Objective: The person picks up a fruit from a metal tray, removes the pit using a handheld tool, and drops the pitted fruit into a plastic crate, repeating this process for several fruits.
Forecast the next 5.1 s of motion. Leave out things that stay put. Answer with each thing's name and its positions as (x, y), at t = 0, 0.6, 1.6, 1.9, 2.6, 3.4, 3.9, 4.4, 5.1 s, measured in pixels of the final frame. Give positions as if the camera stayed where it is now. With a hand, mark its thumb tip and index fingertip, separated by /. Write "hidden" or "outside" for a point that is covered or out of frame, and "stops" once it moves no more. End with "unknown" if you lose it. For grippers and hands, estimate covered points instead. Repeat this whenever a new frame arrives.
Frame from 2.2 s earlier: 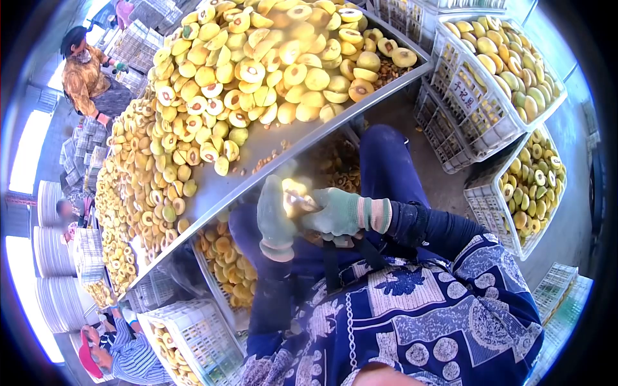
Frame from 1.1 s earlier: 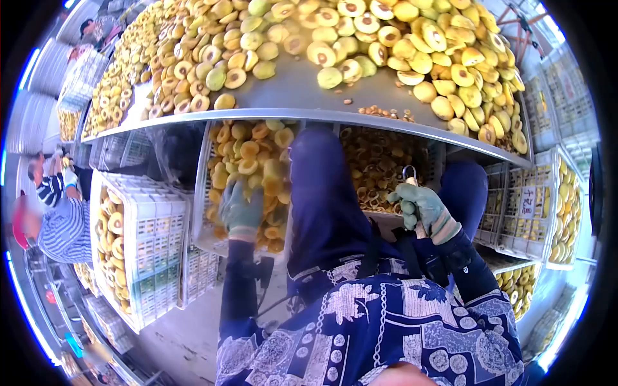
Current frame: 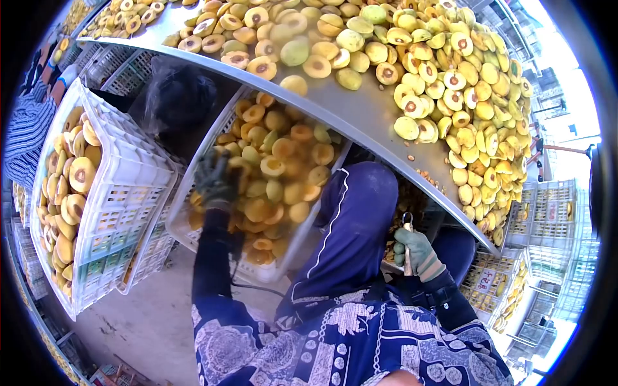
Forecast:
metal pitting tool: (408, 241) (416, 244) (425, 239) (444, 238) (465, 244) (453, 260) (465, 278) (459, 259) (458, 227)
yellow peach half: hidden hidden hidden (416, 108) (477, 233) (464, 251) (463, 255) (419, 217) hidden
yellow-green peach half: (407, 127) (407, 127) (407, 127) (407, 127) (407, 127) (407, 127) (407, 127) (407, 127) (422, 152)
left hand: (241, 171)/(230, 150) (325, 135)/(329, 123) (403, 114)/(416, 94) (417, 112)/(413, 99) (493, 223)/(481, 208) (484, 241)/(470, 227) (479, 243)/(471, 231) (434, 201)/(430, 184) (438, 157)/(433, 138)
right hand: (398, 230)/(398, 237) (407, 234)/(407, 239) (417, 234)/(413, 246) (437, 236)/(433, 248) (464, 247)/(467, 231) (451, 272)/(442, 263) (460, 286)/(453, 294) (454, 264)/(447, 274) (456, 229)/(450, 235)

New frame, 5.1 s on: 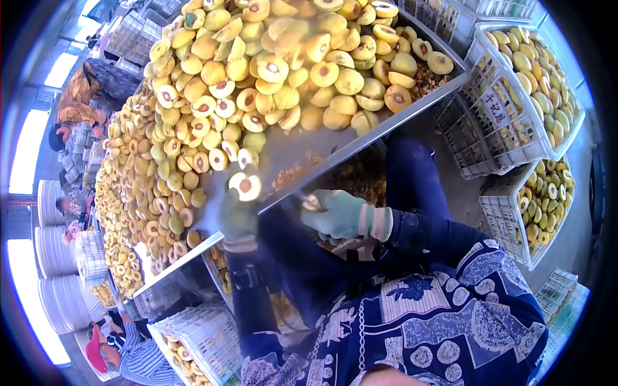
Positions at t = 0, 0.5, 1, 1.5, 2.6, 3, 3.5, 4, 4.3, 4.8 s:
metal pitting tool: (311, 203) (321, 215) (324, 231) (316, 229) (341, 229) (340, 210) (333, 187) (338, 218) (339, 223) (343, 231)
yellow-green peach half: (246, 186) (302, 212) (304, 219) (308, 226) hidden hidden hidden hidden hidden hidden
yellow peach half: (248, 158) (248, 158) (248, 158) (248, 158) (248, 158) (248, 156) (311, 195) (320, 211) (325, 212) (330, 214)
left hand: (243, 186)/(236, 171) (285, 212)/(285, 184) (285, 219)/(282, 196) (289, 219)/(295, 195) (220, 255)/(219, 247) (259, 156)/(236, 153) (318, 205)/(309, 172) (309, 205)/(302, 177) (302, 208)/(306, 179) (317, 203)/(321, 188)
right hand: (304, 213)/(313, 218) (322, 231)/(322, 217) (325, 240)/(317, 230) (323, 239)/(318, 233) (339, 247)/(347, 255) (337, 225)/(343, 234) (314, 191)/(312, 193) (337, 229)/(342, 215) (341, 235)/(344, 219) (343, 244)/(342, 234)

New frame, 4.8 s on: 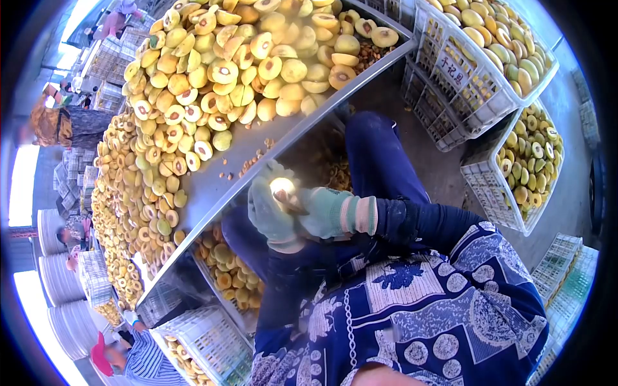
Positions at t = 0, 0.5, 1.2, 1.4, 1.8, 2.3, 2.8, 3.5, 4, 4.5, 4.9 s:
metal pitting tool: (295, 205) (304, 208) (290, 226) (287, 209) (298, 178) (284, 171) (273, 195) (284, 214) (280, 229) (302, 192) (289, 173)
yellow peach half: (283, 191) (295, 196) (272, 210) (218, 250) hidden hidden hidden hidden hidden hidden hidden
yellow peach half: (203, 150) (203, 150) (203, 150) (203, 150) (203, 150) (217, 166) (250, 192) (271, 202) (246, 221) hidden hidden
left hand: (263, 179)/(270, 167) (275, 180)/(283, 169) (257, 198)/(255, 184) (208, 242)/(207, 229) (201, 187)/(187, 178) (217, 159)/(207, 163) (228, 188)/(241, 168) (245, 191)/(256, 177) (238, 211)/(230, 197) (216, 277)/(220, 272) (193, 160)/(181, 159)
right hand: (295, 216)/(296, 208) (305, 226)/(314, 229) (284, 226)/(297, 241) (280, 216)/(281, 230) (288, 184)/(289, 193) (277, 184)/(284, 190) (271, 208)/(270, 190) (288, 236)/(294, 234) (286, 230)/(292, 250) (292, 200)/(301, 209) (281, 183)/(293, 192)

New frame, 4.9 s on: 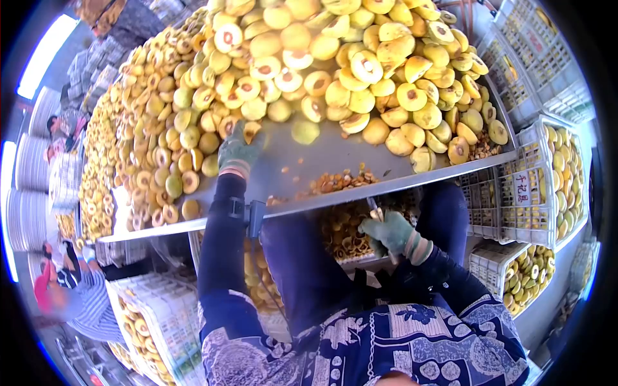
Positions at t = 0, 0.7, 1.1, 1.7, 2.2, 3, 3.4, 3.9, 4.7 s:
metal pitting tool: (377, 215) (394, 222) (390, 244) (393, 267) (397, 285) (386, 224) (374, 220) (380, 254) (394, 281)
yellow peach half: (250, 131) (366, 224) (390, 234) (393, 250) (381, 250) hidden hidden hidden hidden
yellow-green peach half: (305, 130) (305, 130) (305, 130) (305, 130) (305, 130) (309, 129) (324, 176) (368, 237) (368, 246)
left hand: (257, 132)/(240, 121) (367, 218)/(366, 183) (397, 227)/(389, 194) (389, 237)/(396, 217) (377, 237)/(381, 222) (319, 133)/(300, 119) (334, 179)/(324, 159) (366, 234)/(361, 205) (360, 234)/(371, 218)
right hand: (365, 223)/(370, 236) (380, 228)/(369, 225) (385, 261)/(390, 243) (387, 287)/(381, 275) (393, 293)/(390, 312) (377, 235)/(375, 243) (368, 233)/(367, 233) (373, 260)/(368, 240) (389, 302)/(392, 306)

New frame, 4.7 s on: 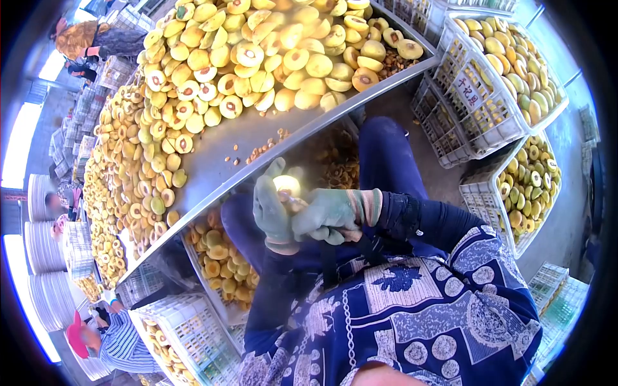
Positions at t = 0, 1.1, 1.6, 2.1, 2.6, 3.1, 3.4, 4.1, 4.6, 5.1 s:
metal pitting tool: (298, 205) (305, 166) (302, 145) (299, 167) (302, 183) (297, 195) (299, 199) (302, 205) (287, 225) (271, 232)
yellow peach half: (230, 107) (229, 105) (238, 117) (284, 165) (285, 182) (282, 186) (285, 186) (287, 193) (271, 215) (265, 213)
left hand: (266, 177)/(277, 163) (235, 106)/(216, 104) (240, 117)/(234, 117) (279, 169)/(287, 156) (259, 177)/(268, 153) (258, 187)/(260, 164) (261, 184)/(263, 165) (279, 184)/(279, 169) (260, 203)/(265, 191) (248, 201)/(254, 188)
right hand: (300, 225)/(311, 232) (298, 177)/(302, 189) (290, 161)/(296, 172) (300, 178)/(302, 170) (301, 197)/(298, 187) (292, 209)/(291, 202) (299, 212)/(299, 208) (299, 227)/(314, 233) (292, 244)/(305, 249) (271, 240)/(277, 257)

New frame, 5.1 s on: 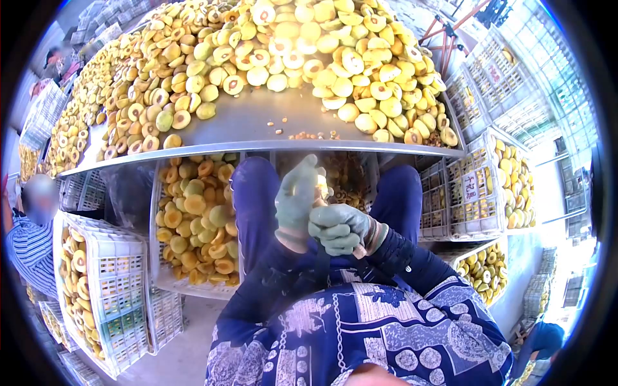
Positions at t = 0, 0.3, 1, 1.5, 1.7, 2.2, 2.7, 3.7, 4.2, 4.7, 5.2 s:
metal pitting tool: (322, 204) (312, 196) (294, 175) (321, 197) (320, 199) (315, 202) (325, 201) (375, 186) (403, 177) (368, 183) (381, 193)
yellow peach half: (321, 185) (312, 177) (242, 164) hidden hidden hidden hidden hidden hidden hidden hidden
yellow peach half: hidden hidden hidden hidden hidden hidden hidden hidden (404, 159) (379, 165) (368, 176)
left hand: (307, 167)/(312, 160) (298, 162)/(301, 150) (231, 152)/(228, 142) (209, 202)/(199, 191) (193, 220)/(186, 215) (221, 213)/(212, 196) (232, 273)/(227, 264) (401, 112)/(400, 105) (408, 147)/(408, 141) (376, 139)/(377, 142) (366, 146)/(370, 155)
right hand: (315, 211)/(314, 229) (315, 199)/(308, 217) (303, 176)/(299, 195) (307, 193)/(309, 201) (305, 194)/(309, 203) (302, 198)/(309, 205) (311, 195)/(316, 207) (367, 173)/(363, 176) (396, 181)/(391, 177) (369, 188)/(365, 184) (375, 206)/(372, 214)

